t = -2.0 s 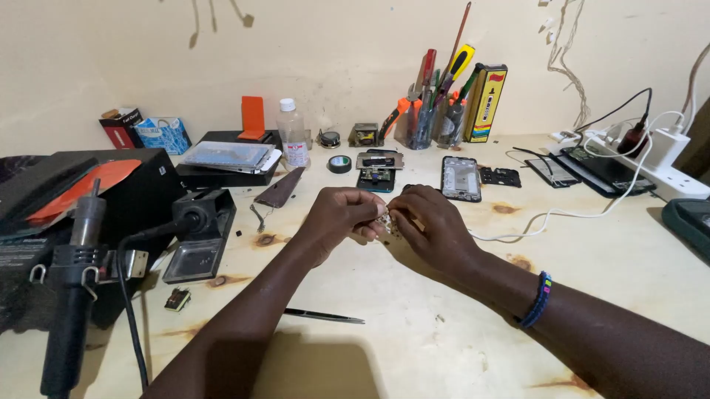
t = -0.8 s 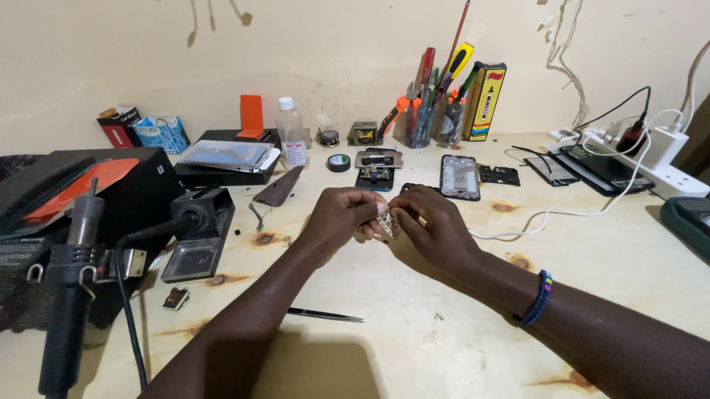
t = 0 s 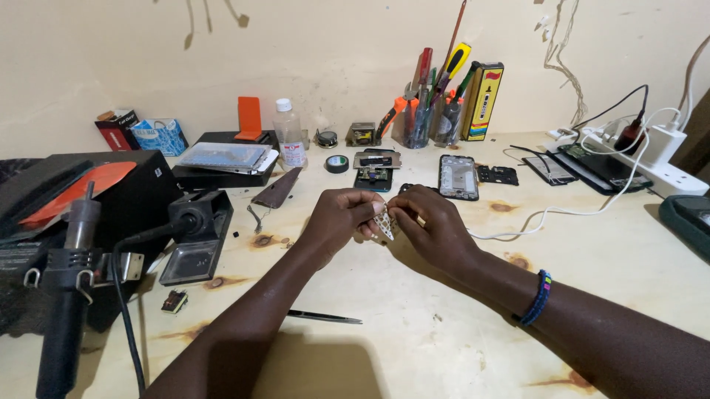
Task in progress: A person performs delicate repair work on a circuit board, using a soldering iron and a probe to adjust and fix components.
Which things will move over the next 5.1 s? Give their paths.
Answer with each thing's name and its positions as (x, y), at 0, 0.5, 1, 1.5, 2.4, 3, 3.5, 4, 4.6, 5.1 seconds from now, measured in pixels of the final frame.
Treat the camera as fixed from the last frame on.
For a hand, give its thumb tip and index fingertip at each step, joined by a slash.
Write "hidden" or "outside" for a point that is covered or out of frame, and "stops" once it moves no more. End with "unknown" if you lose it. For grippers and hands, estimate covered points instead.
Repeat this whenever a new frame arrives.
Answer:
small sheet of metal dome stickers: (384, 225) (384, 225) (383, 226) (393, 216) (395, 218) (396, 217) (395, 217) (393, 211) (378, 215) (285, 222)
left hand: (378, 207)/(385, 203) (378, 209)/(385, 205) (382, 208)/(384, 207) (387, 209)/(387, 209) (394, 209)/(394, 208) (393, 211)/(395, 210) (394, 210)/(393, 212) (395, 213)/(393, 213) (380, 203)/(380, 201) (286, 200)/(284, 197)
right hand: (393, 210)/(389, 206) (392, 211)/(389, 206) (392, 210)/(387, 207) (401, 202)/(399, 202) (400, 207)/(399, 210) (403, 208)/(401, 212) (400, 207)/(397, 211) (401, 206)/(398, 207) (399, 210)/(394, 206) (383, 231)/(376, 233)

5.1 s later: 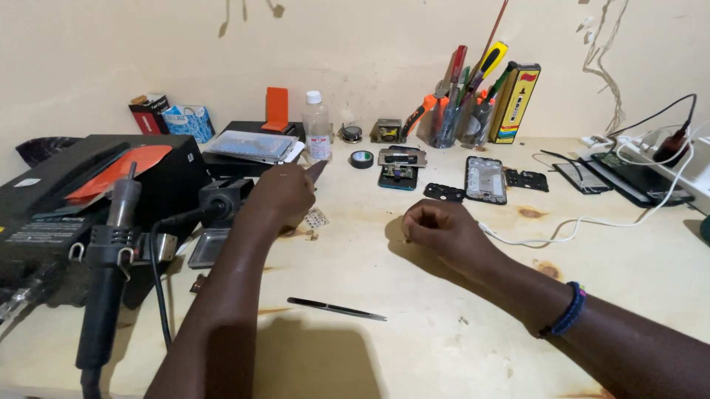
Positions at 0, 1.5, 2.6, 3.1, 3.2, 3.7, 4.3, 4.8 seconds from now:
metal tweezers: (336, 309) (336, 309) (336, 309) (336, 309) (336, 309) (329, 307) (481, 174) (483, 204)
tiny metal dome sticker: hidden (404, 222) (404, 219) (404, 219) (402, 217) (386, 215) (405, 221) (434, 233)
left hand: (310, 193)/(307, 190) (400, 218)/(399, 229) (407, 223)/(401, 227) (405, 224)/(399, 227) (401, 222)/(397, 226) (381, 217)/(382, 222) (402, 223)/(402, 232) (431, 233)/(428, 242)
right hand: (407, 230)/(400, 232) (409, 222)/(404, 216) (409, 220)/(403, 215) (409, 222)/(404, 216) (412, 220)/(406, 213) (343, 317)/(338, 307) (481, 190)/(471, 187) (468, 218)/(464, 207)

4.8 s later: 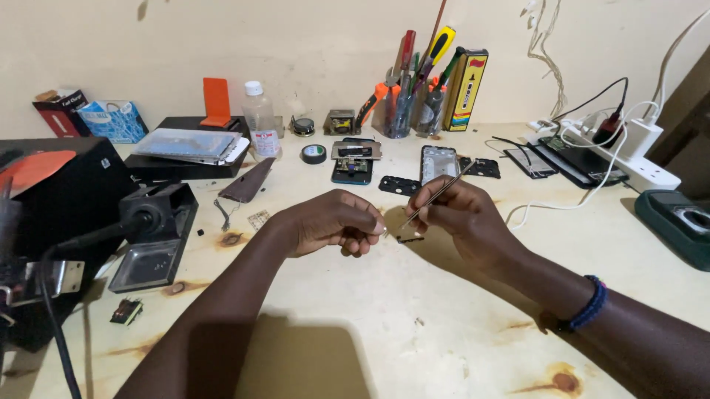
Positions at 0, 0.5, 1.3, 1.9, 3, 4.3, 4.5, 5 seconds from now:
metal tweezers: (436, 195) (430, 197) (431, 197) (455, 194) (459, 196) (453, 201) stops
tiny metal dome sticker: (385, 231) (385, 233) (386, 233) (415, 225) (418, 223) hidden hidden hidden
left hand: (381, 231)/(380, 239) (383, 232)/(382, 241) (384, 232)/(384, 241) (399, 232)/(404, 232) (411, 239)/(409, 241) (400, 227)/(392, 231) stops
right hand: (419, 212)/(415, 201) (413, 212)/(410, 204) (413, 214)/(409, 204) (445, 207)/(440, 196) (442, 214)/(440, 202) (435, 217)/(433, 208) stops

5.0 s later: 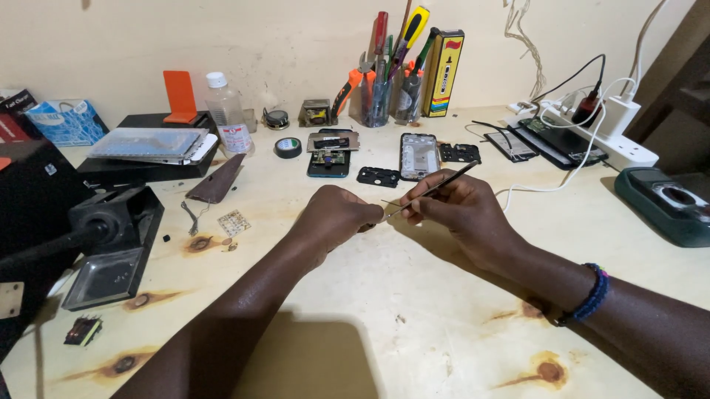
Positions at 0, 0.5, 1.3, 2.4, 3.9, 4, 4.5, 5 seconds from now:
metal tweezers: (434, 188) (433, 189) (440, 184) (431, 230) (445, 179) (444, 180) (433, 185) (414, 193)
left hand: (383, 217)/(374, 222) (382, 217)/(372, 222) (383, 217)/(373, 224) (373, 201)/(378, 209) (387, 204)/(393, 218) (389, 207)/(393, 220) (382, 210)/(385, 225) (377, 214)/(384, 229)
right hand: (414, 206)/(412, 196) (413, 206)/(410, 196) (415, 201)/(414, 191) (395, 221)/(395, 219) (426, 168)/(400, 176) (428, 168)/(406, 178) (406, 205)/(406, 196) (398, 207)/(401, 195)

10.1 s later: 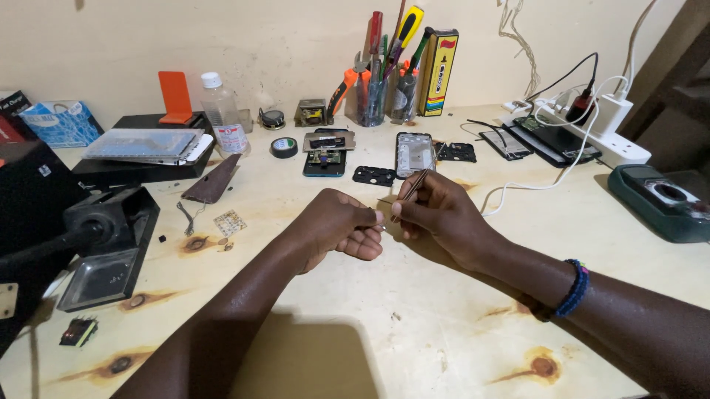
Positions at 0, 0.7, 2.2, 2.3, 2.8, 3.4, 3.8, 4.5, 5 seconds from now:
metal tweezers: (409, 194) (417, 185) (415, 186) (415, 186) (415, 186) (402, 199) (400, 217) (409, 223) (409, 223)
small flex circuit strip: (380, 226) (381, 219) (381, 223) (381, 223) (381, 223) (374, 217) (357, 207) (352, 195) (353, 193)
black soldering iron: (44, 248) (44, 248) (44, 248) (44, 248) (44, 248) (44, 248) (44, 248) (52, 249) (10, 211)
left hand: (377, 215)/(381, 231) (379, 210)/(382, 224) (384, 219)/(380, 228) (385, 218)/(380, 230) (385, 218)/(380, 229) (376, 214)/(372, 224) (358, 205)/(357, 216) (350, 201)/(348, 213) (347, 195)/(351, 208)
right hand: (396, 209)/(399, 198) (399, 199)/(401, 195) (397, 199)/(398, 196) (398, 200)/(399, 196) (399, 199)/(399, 197) (406, 226)/(398, 192) (421, 229)/(399, 210) (104, 253)/(70, 231) (7, 219)/outside

